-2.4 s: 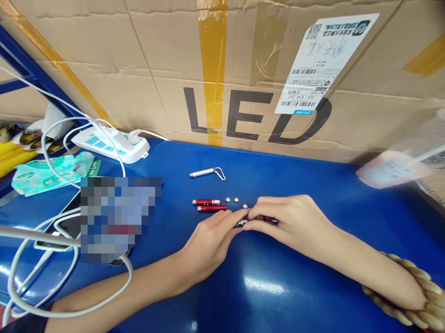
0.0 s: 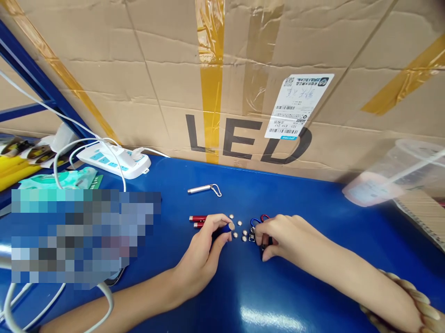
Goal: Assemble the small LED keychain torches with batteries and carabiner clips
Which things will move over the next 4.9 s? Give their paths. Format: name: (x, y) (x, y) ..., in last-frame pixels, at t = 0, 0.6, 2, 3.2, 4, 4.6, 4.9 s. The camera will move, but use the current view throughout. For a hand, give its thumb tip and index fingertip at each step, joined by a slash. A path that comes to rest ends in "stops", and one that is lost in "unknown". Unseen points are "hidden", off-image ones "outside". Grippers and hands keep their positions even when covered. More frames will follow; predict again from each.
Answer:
blue torch body: (222, 229) (223, 229) (234, 243) (239, 251) (239, 252) (239, 247) (236, 245)
silver torch end cap: hidden hidden (246, 236) (248, 250) (247, 253) (244, 246) (244, 244)
left hand: (224, 231)/(231, 226) (225, 232)/(231, 224) (233, 245)/(246, 240) (235, 252)/(248, 259) (233, 250)/(242, 262) (232, 247)/(242, 255) (232, 245)/(242, 250)
right hand: (266, 254)/(261, 249) (265, 251)/(259, 249) (246, 237)/(243, 237) (247, 247)/(253, 257) (248, 252)/(257, 264) (248, 247)/(250, 262) (247, 245)/(249, 256)

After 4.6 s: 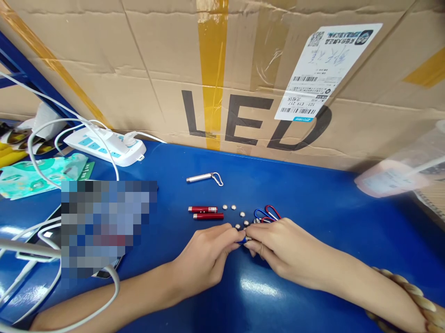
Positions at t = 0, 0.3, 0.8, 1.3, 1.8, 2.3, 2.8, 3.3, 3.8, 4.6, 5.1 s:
blue torch body: (241, 240) (239, 239) (235, 236) (237, 239) (237, 248) (233, 241) (234, 237) (237, 237) (242, 250) (239, 243) (239, 241)
silver torch end cap: (247, 240) (246, 237) (244, 235) (247, 236) (247, 245) (244, 238) (248, 236) (249, 239) (253, 253) (247, 242) (246, 240)
left hand: (234, 241)/(245, 249) (234, 238)/(245, 244) (234, 236)/(240, 244) (236, 241)/(243, 249) (235, 249)/(243, 259) (235, 244)/(245, 244) (239, 242)/(247, 232) (241, 242)/(252, 238) (245, 253)/(253, 252) (238, 245)/(248, 251) (238, 244)/(248, 241)
right hand: (251, 241)/(253, 256) (250, 238)/(252, 249) (244, 238)/(248, 243) (251, 236)/(257, 252) (249, 242)/(248, 256) (246, 235)/(253, 253) (247, 235)/(259, 243) (253, 241)/(250, 239) (252, 256)/(259, 255) (248, 239)/(250, 255) (246, 239)/(252, 257)

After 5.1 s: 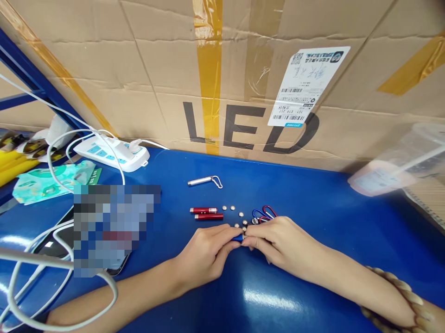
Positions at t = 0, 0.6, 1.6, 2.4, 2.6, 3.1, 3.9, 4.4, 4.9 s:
blue torch body: (238, 238) (242, 237) (245, 249) (236, 239) (236, 235) (240, 243) (237, 236) stops
silver torch end cap: (244, 237) (248, 236) (253, 251) (249, 246) (248, 244) (245, 241) (246, 238) stops
left hand: (237, 240)/(246, 238) (242, 238)/(251, 237) (247, 250)/(252, 250) (234, 238)/(241, 247) (234, 235)/(242, 239) (238, 243)/(246, 242) (238, 239)/(249, 230) (237, 240)/(250, 234) (239, 241)/(251, 235)
right hand: (244, 236)/(250, 253) (244, 237)/(257, 254) (250, 259)/(257, 272) (236, 238)/(248, 262) (235, 234)/(248, 255) (241, 241)/(251, 256) (236, 235)/(250, 255) (255, 234)/(247, 235) (258, 232)/(251, 236)

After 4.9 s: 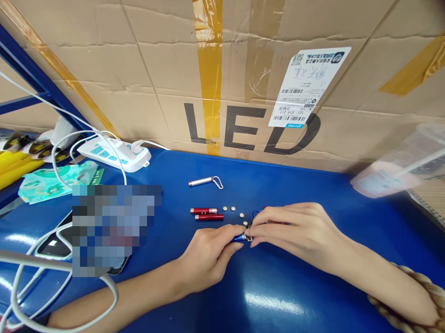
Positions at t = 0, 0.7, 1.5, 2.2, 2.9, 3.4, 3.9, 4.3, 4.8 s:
blue torch body: (238, 239) (244, 248) (241, 251) (238, 251) (240, 243) (242, 242) (242, 242) (240, 244) (240, 234)
silver torch end cap: (248, 238) (253, 248) (248, 250) (245, 248) (248, 242) (251, 240) (250, 242) (246, 242) (245, 231)
left hand: (239, 242)/(251, 236) (246, 251)/(250, 252) (242, 253)/(244, 258) (240, 250)/(244, 253) (243, 247)/(255, 241) (244, 247)/(251, 243) (241, 243)/(254, 244) (238, 245)/(250, 239) (241, 238)/(252, 226)
right hand: (258, 233)/(251, 237) (252, 243)/(257, 248) (249, 242)/(256, 249) (246, 245)/(258, 261) (246, 243)/(258, 251) (251, 244)/(258, 247) (252, 240)/(255, 247) (248, 240)/(253, 251) (245, 232)/(252, 250)

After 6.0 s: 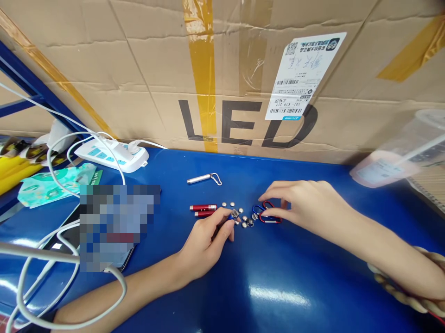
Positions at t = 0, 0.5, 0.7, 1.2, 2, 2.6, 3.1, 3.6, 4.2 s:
blue torch body: (229, 217) (229, 220) (227, 219) (222, 221) (217, 222) (218, 228) (218, 230) (219, 224) (225, 221)
silver torch end cap: (234, 214) (235, 215) (233, 212) (227, 212) (220, 207) (223, 214) (224, 219) (226, 217) (231, 217)
blue carabiner clip: (259, 210) (260, 210) (264, 211) (266, 207) hidden hidden (237, 230) (237, 225) (239, 204)
red carabiner clip: (270, 219) (272, 213) (273, 213) (281, 230) stops
left hand: (232, 219)/(237, 230) (234, 222)/(233, 226) (234, 222)/(227, 234) (230, 219)/(223, 236) (232, 222)/(224, 230) (234, 228)/(224, 233) (232, 225)/(224, 237) (231, 224)/(225, 234) (230, 223)/(230, 236)
right hand: (264, 212)/(261, 205) (262, 215)/(262, 208) (264, 214)/(265, 211) (266, 208)/(262, 210) (237, 235)/(242, 235) (236, 249)/(239, 240) (241, 236)/(232, 226) (238, 227)/(234, 227) (249, 210)/(238, 206)

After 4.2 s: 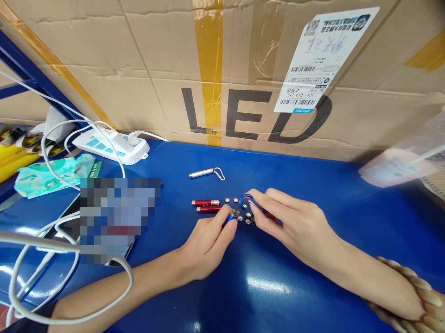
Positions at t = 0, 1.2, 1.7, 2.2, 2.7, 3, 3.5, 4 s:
blue torch body: (230, 217) (216, 192) (219, 189) (206, 180) (201, 178) stops
silver torch end cap: (236, 214) (229, 186) (231, 189) (215, 176) stops
blue carabiner clip: (245, 200) (237, 188) (239, 190) (223, 180) stops
red torch body: (205, 203) (205, 203) (205, 203) (205, 203) (209, 196) (212, 192) (203, 189) (203, 189)
red torch body: (209, 209) (209, 209) (209, 209) (209, 209) (219, 208) (221, 204) (232, 209) (234, 223)
left hand: (235, 219)/(234, 233) (214, 196)/(221, 194) (203, 192)/(219, 196) (200, 194)/(202, 188) (218, 207)/(214, 201) (218, 205)/(214, 201) (227, 208)/(233, 206) (237, 229)/(246, 222)
right hand: (257, 207)/(243, 202) (247, 193)/(237, 184) (246, 195)/(236, 189) (253, 194)/(247, 192) (257, 194)/(251, 193) (256, 195)/(251, 192) (244, 222)/(242, 219) (246, 214)/(241, 210)

